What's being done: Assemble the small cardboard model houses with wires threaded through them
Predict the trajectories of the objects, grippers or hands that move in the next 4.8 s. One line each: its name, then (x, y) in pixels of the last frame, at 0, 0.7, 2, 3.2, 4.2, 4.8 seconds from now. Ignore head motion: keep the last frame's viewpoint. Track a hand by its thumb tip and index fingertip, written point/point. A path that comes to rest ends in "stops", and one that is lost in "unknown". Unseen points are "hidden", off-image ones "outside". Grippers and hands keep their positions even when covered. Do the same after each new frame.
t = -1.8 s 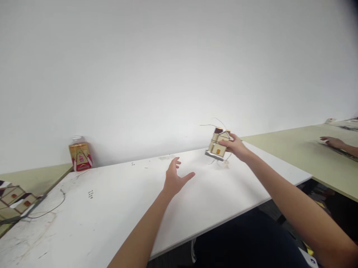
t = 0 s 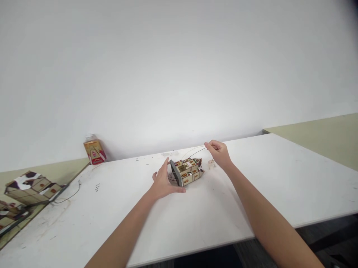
small cardboard house with gray base: (186, 172) (187, 172) (187, 171) (197, 174) stops
yellow striped awning piece with wire: (211, 164) hidden (206, 166) hidden (194, 168) (194, 170)
left hand: (183, 190)/(169, 158) (170, 173)/(170, 167) (167, 164)/(167, 166) (179, 173)/(177, 179) (176, 174)/(177, 175) (177, 175)/(179, 174)
right hand: (206, 143)/(212, 152) (189, 159)/(193, 163) (205, 174)/(205, 166) (210, 141)/(212, 143) (200, 166)/(193, 162) (200, 173)/(193, 168)

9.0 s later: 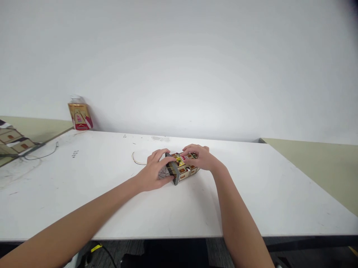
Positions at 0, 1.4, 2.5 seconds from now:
left hand: (171, 175)/(176, 161) (172, 175)/(177, 165) (163, 174)/(178, 164)

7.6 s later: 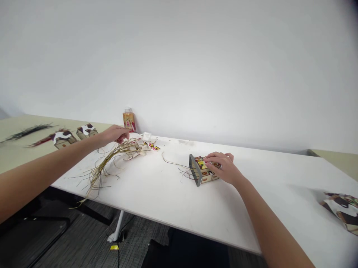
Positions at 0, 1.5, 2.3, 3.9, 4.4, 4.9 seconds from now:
bundle of wired awning pieces: (123, 150) (119, 138) (126, 131) (129, 155) stops

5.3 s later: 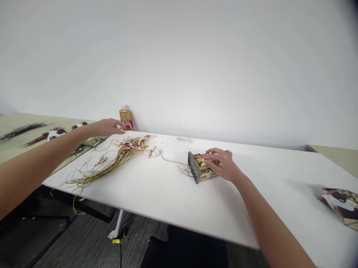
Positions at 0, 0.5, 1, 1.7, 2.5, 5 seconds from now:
left hand: (124, 132)/(124, 128) (117, 160)/(111, 162) (115, 119)/(108, 119) (122, 106)/(116, 108) (132, 143)/(127, 145) (137, 140)/(132, 135)

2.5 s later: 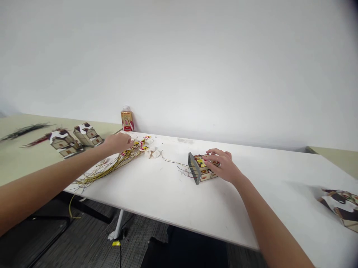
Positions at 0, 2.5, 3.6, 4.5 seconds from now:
left hand: (133, 144)/(128, 145) (138, 141)/(133, 136) (161, 159)/(158, 156) (211, 175)/(203, 154)

